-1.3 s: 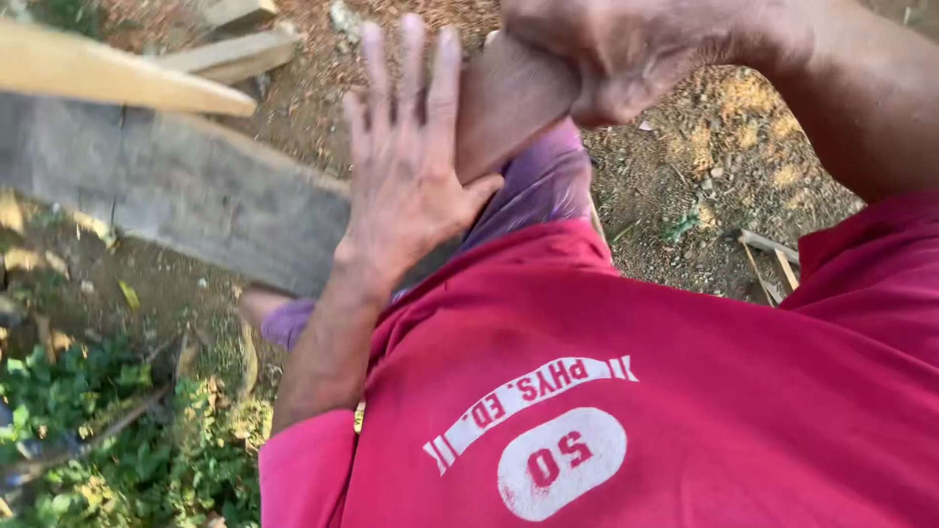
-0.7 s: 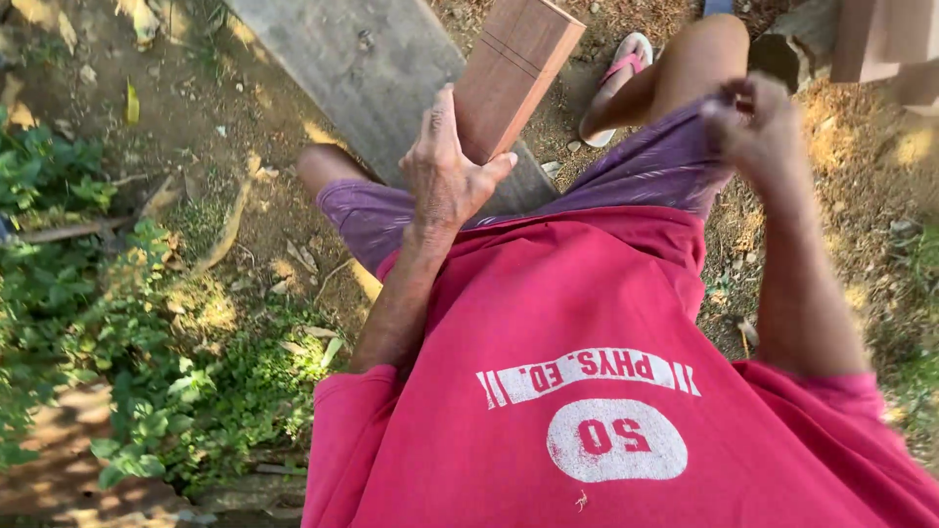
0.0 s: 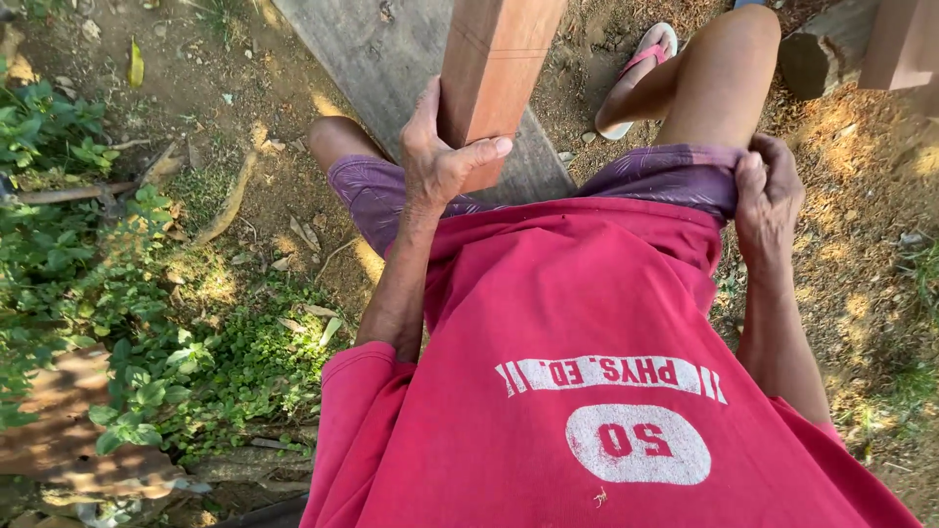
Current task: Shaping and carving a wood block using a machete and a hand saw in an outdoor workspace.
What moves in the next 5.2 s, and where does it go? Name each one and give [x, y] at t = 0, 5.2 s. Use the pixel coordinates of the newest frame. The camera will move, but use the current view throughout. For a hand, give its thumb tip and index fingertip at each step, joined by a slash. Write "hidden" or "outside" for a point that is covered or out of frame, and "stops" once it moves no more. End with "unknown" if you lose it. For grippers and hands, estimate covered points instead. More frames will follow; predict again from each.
right hand: [754, 158]/[747, 150] [860, 128]/[849, 155]

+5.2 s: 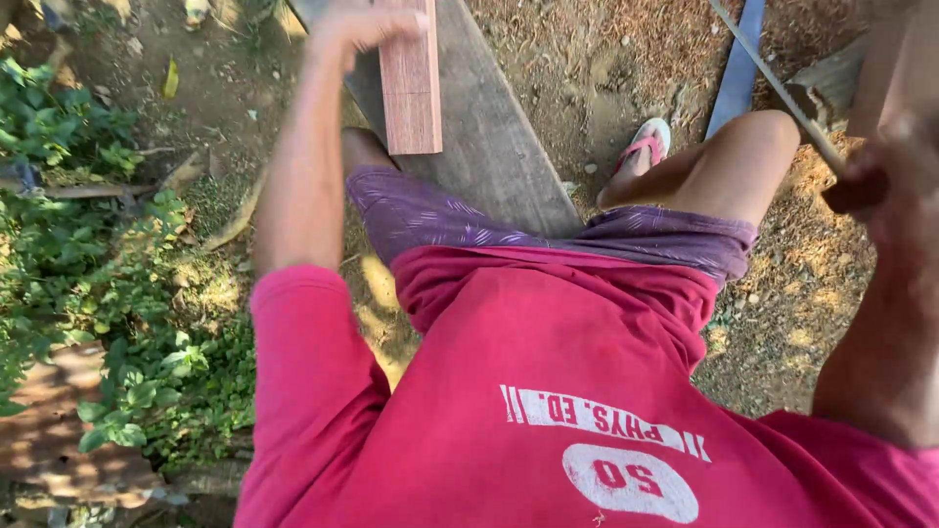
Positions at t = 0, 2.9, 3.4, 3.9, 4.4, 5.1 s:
wooden frame saw: [836, 88] outside outside outside outside outside
right hand: [880, 142]/[868, 168] outside outside outside outside outside

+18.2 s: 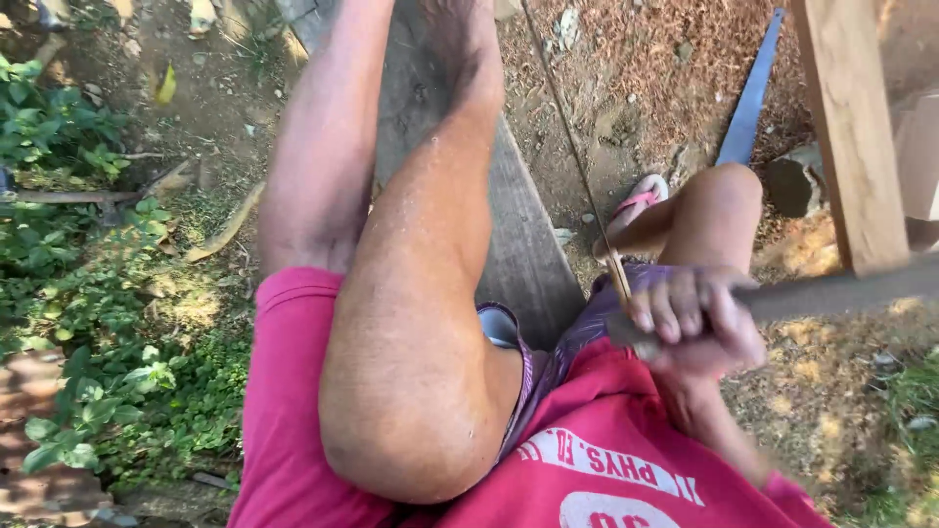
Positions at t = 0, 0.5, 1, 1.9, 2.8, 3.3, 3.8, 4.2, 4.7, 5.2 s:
reddish wood block: hidden hidden outside [532, 196] [506, 225] [517, 216] [536, 214] [452, 214] [452, 244] [440, 232]
wooden frame saw: [836, 103] outside [834, 358] [778, 494] hidden hidden hidden hidden hidden hidden
steel hand saw: [745, 114] [745, 114] [745, 114] [745, 114] [748, 161] [750, 175] [806, 143] [890, 117] [642, 169] [471, 180]
right hand: [728, 289]/[712, 307] [805, 267]/[791, 263] unknown

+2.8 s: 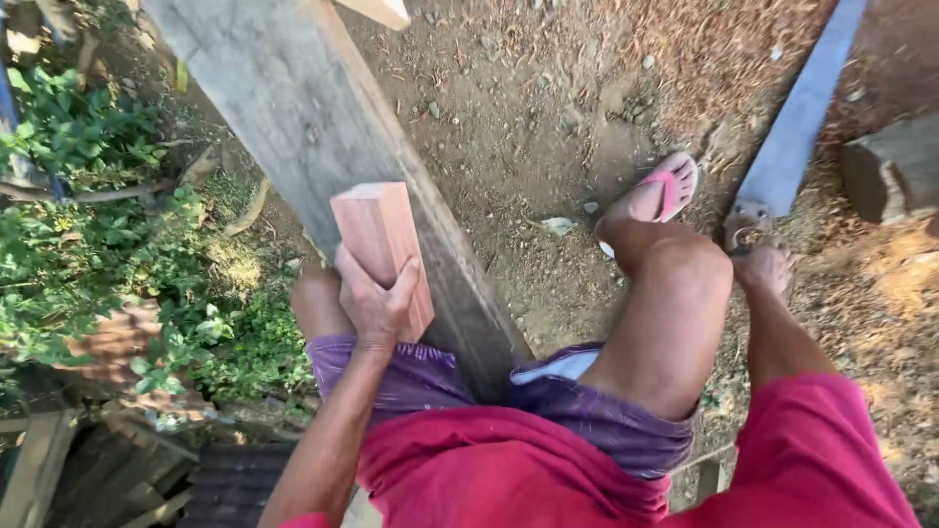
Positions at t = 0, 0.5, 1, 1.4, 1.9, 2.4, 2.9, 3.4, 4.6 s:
reddish wood block: [384, 252] [395, 244] [413, 244] [345, 232] [344, 263] [334, 250] [350, 234] [350, 228] [360, 237]
steel hand saw: [792, 129] [795, 146] [837, 130] [828, 176] [452, 252] [289, 237] [284, 252] [277, 280] [275, 325]
left hand: [415, 259]/[347, 236] [427, 256]/[356, 230] [445, 250]/[371, 224] [373, 224]/[332, 237] [362, 256]/[331, 261] [362, 250]/[326, 261] [377, 225]/[344, 255] [387, 218]/[345, 252] [382, 217]/[345, 250]
right hand: [724, 252]/[766, 251] [717, 241]/[758, 234] [773, 229]/[771, 236] [740, 371]/[751, 361] outside/[454, 473] [179, 421]/[204, 349] [167, 386]/[205, 342] [155, 445]/[191, 387] outside/[149, 463]

